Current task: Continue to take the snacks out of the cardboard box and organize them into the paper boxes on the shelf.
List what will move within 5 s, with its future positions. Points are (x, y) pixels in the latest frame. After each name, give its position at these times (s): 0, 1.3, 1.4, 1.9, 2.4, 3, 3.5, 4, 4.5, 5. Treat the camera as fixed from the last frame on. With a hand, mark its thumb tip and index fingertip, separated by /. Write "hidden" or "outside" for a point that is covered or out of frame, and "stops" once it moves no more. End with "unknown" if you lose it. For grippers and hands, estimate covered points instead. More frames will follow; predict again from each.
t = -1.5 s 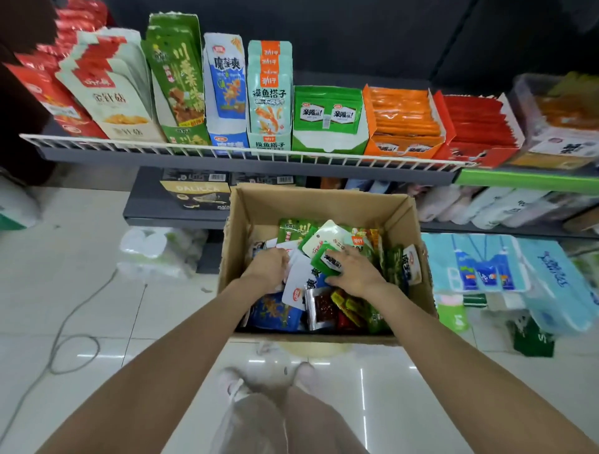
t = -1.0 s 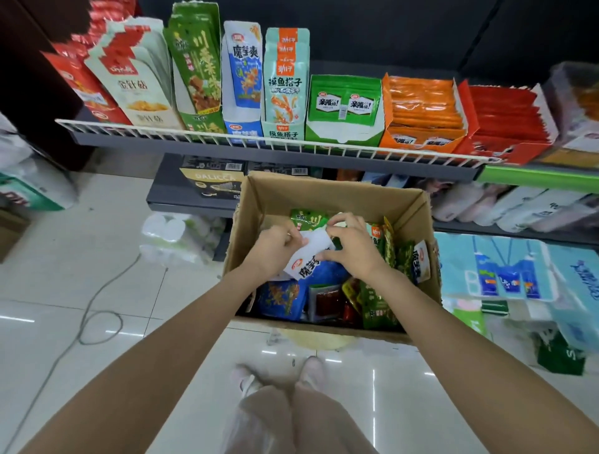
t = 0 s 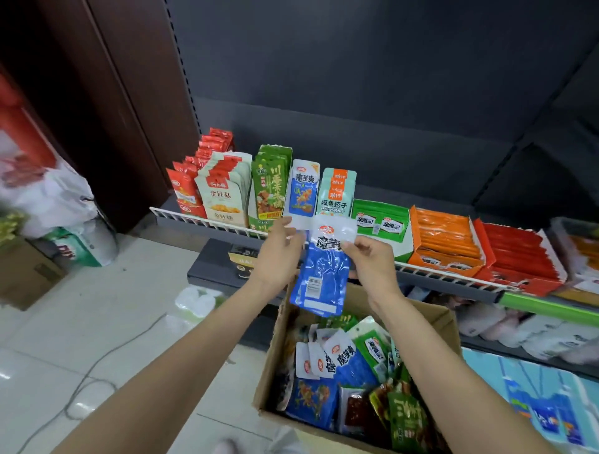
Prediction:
blue and white konjac snack packet: (305, 262) (293, 150) (303, 141) (300, 160) (301, 176) hidden hidden hidden hidden hidden
blue and white konjac snack packet: (326, 265) (305, 167) (314, 162) (303, 174) (300, 188) (304, 193) stops
bunch of blue and white konjac packets: (344, 360) (344, 360) (344, 360) (344, 360) (344, 360) (344, 360) (344, 360) (338, 356) (342, 309) (342, 221)
left hand: (305, 227)/(293, 217) (299, 146)/(301, 152) (294, 144)/(294, 138) (294, 151)/(304, 134) (290, 166)/(300, 166) (292, 178)/(301, 169) (331, 305)/(333, 304) (326, 350)/(324, 349) (335, 291)/(336, 291) (334, 220)/(312, 237)
right hand: (342, 242)/(341, 252) (301, 154)/(303, 148) (311, 152)/(313, 145) (303, 169)/(307, 160) (313, 172)/(310, 164) (315, 185)/(315, 175) (355, 316)/(350, 309) (346, 374)/(347, 329) (335, 330)/(331, 293) (341, 212)/(343, 203)

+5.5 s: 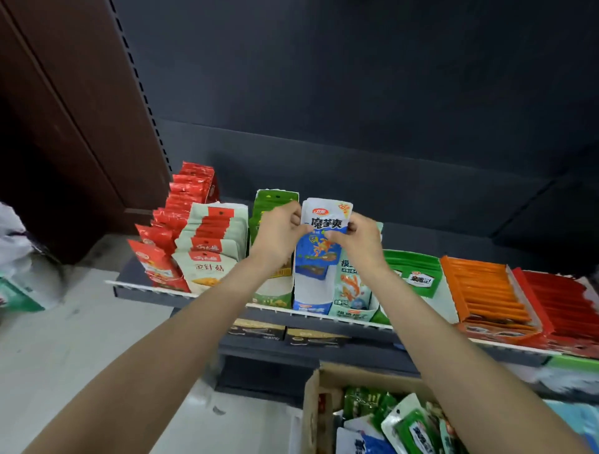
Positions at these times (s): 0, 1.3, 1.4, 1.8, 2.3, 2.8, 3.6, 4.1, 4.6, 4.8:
bunch of blue and white konjac packets: (322, 234) (311, 242) stops
dark green vegetarian beef packet: (360, 402) (360, 402) (360, 402) (360, 402) (366, 396) (367, 391) (377, 352) (372, 281) (364, 271) (358, 277)
bright green twin snack packet: (418, 434) (418, 434) (418, 434) (418, 434) (412, 440) outside (454, 369) (433, 290) (396, 275) (394, 277)
left hand: (312, 225)/(304, 222) (331, 277)/(337, 262) (348, 308)/(354, 294) (377, 421)/(373, 405) (367, 402)/(357, 405) (367, 386)/(360, 393) (375, 330)/(376, 328) (378, 252)/(348, 247) (365, 243)/(359, 257) (361, 250)/(357, 260)
right hand: (326, 233)/(328, 221) (354, 295)/(345, 283) (372, 334)/(360, 325) (406, 436)/(406, 399) (398, 446)/(408, 399) (408, 435)/(421, 432) (462, 336)/(452, 306) (434, 292)/(445, 256) (417, 274)/(398, 260) (416, 283)/(399, 258)

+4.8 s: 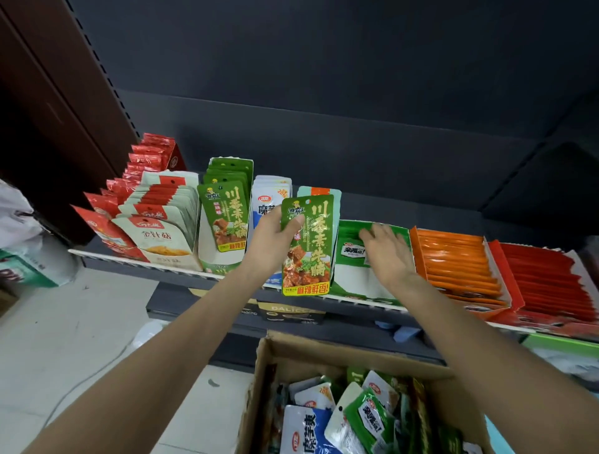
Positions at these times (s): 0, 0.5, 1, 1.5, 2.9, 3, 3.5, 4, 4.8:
dark green vegetarian beef packet: (307, 245) (246, 213) (225, 215) stops
bright green twin snack packet: (358, 249) (371, 253) (371, 253) (371, 253) (371, 253) (371, 253) hidden hidden hidden
bright green twin snack packet: (371, 419) (371, 419) (371, 419) (371, 419) (384, 348) (388, 330) (368, 250) (358, 255) (372, 259)
pale enoki mushroom packet: (343, 421) (343, 421) (343, 421) (343, 421) (348, 368) (350, 335) (305, 254) (298, 244) (189, 148)
left hand: (301, 214)/(298, 226) (227, 184)/(230, 181) (199, 193)/(207, 190) (231, 220)/(237, 206) (322, 332)/(345, 334) (313, 322)/(341, 326) (316, 211)/(310, 201) (307, 209)/(303, 211) (165, 233)/(159, 170)
right hand: (379, 255)/(363, 229) (249, 221)/(251, 222) (237, 213)/(240, 211) (262, 238)/(258, 229) (391, 324)/(400, 324) (394, 302)/(394, 295) (389, 244)/(372, 233) (369, 238)/(361, 224) (198, 157)/(196, 150)

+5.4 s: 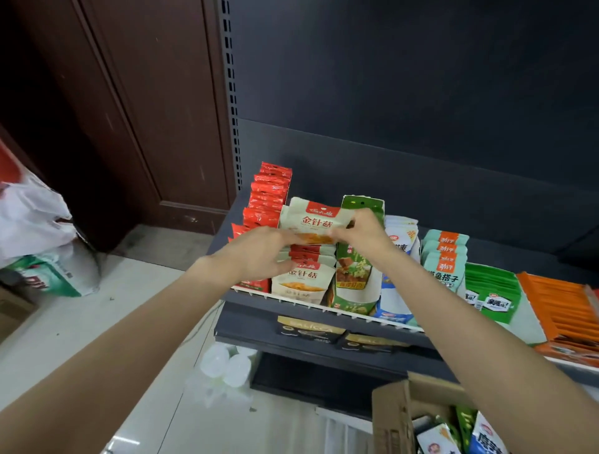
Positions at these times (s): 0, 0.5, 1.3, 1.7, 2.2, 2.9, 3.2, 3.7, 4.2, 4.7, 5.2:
pair of blue and white konjac packets: outside outside outside outside (458, 448) (471, 332) (440, 299) (425, 240) (404, 249) (395, 266) (391, 265)
left hand: (298, 258)/(312, 234) (308, 253)/(308, 224) (463, 443)/(450, 425) outside/(422, 436) (469, 438)/(437, 405) (513, 343)/(468, 321) (467, 311)/(461, 294) (438, 232)/(420, 205) (417, 222)/(400, 214) (391, 233)/(402, 226) (442, 320)/(441, 303)
right hand: (324, 231)/(323, 221) (327, 226)/(316, 224) outside/(471, 434) outside/(456, 440) outside (511, 402)/(511, 343) (484, 327)/(481, 291) (426, 260)/(437, 257) (401, 252)/(413, 261) (411, 246)/(410, 236) (461, 328)/(451, 321)

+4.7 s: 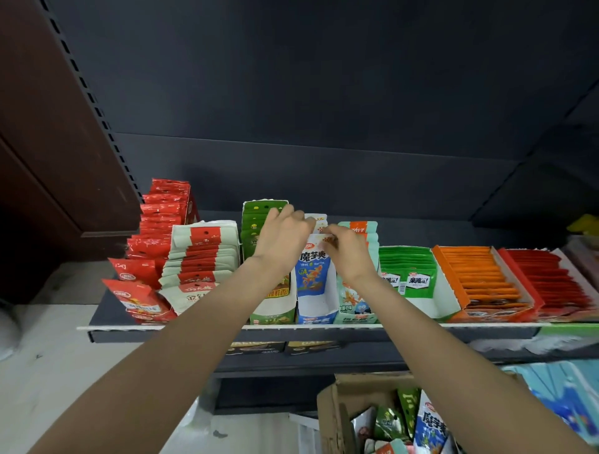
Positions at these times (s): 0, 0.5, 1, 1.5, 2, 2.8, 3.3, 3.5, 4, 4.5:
blue and white konjac snack packet: (431, 426) (431, 426) (428, 431) (430, 447) (448, 397) (346, 277) (319, 261) (315, 270) (313, 277) (313, 277)
left hand: (297, 234)/(308, 224) (354, 316)/(355, 297) outside/(381, 425) outside/(381, 427) (460, 421)/(418, 387) (351, 288)/(323, 266) (311, 239)/(303, 238) (305, 251)/(301, 234) (323, 268)/(323, 252) (405, 409)/(401, 392)
right hand: (321, 243)/(320, 232) (376, 319)/(366, 314) (443, 443)/(418, 396) outside/(419, 412) (456, 390)/(455, 383) (367, 261)/(367, 238) (334, 243)/(329, 241) (328, 252)/(324, 238) (353, 267)/(342, 257) (429, 419)/(416, 415)

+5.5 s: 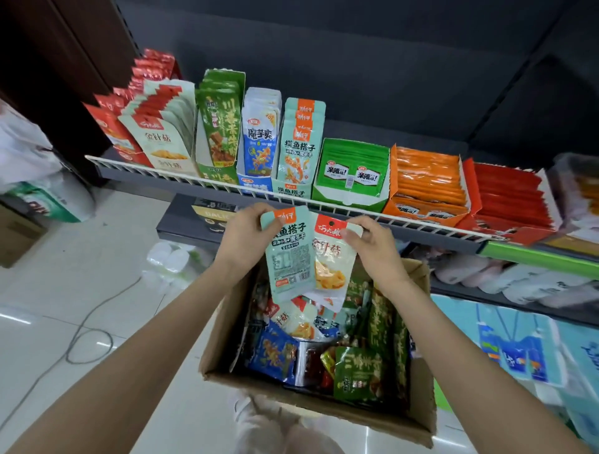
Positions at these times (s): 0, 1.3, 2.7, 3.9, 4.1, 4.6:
teal fish snack packet: (288, 253) (128, 145) (247, 103) (298, 154) stops
pale enoki mushroom packet: (330, 261) (123, 47) (167, 91) stops
left hand: (286, 216)/(282, 221) (128, 91)/(143, 85) (211, 47)/(221, 66) (302, 203)/(301, 194) (308, 255)/(310, 254) (299, 279)/(300, 276)
right hand: (342, 226)/(340, 225) (129, 2)/(126, 7) (222, 105)/(225, 99) (321, 210)/(315, 204) (328, 275)/(323, 263) (336, 277)/(323, 270)

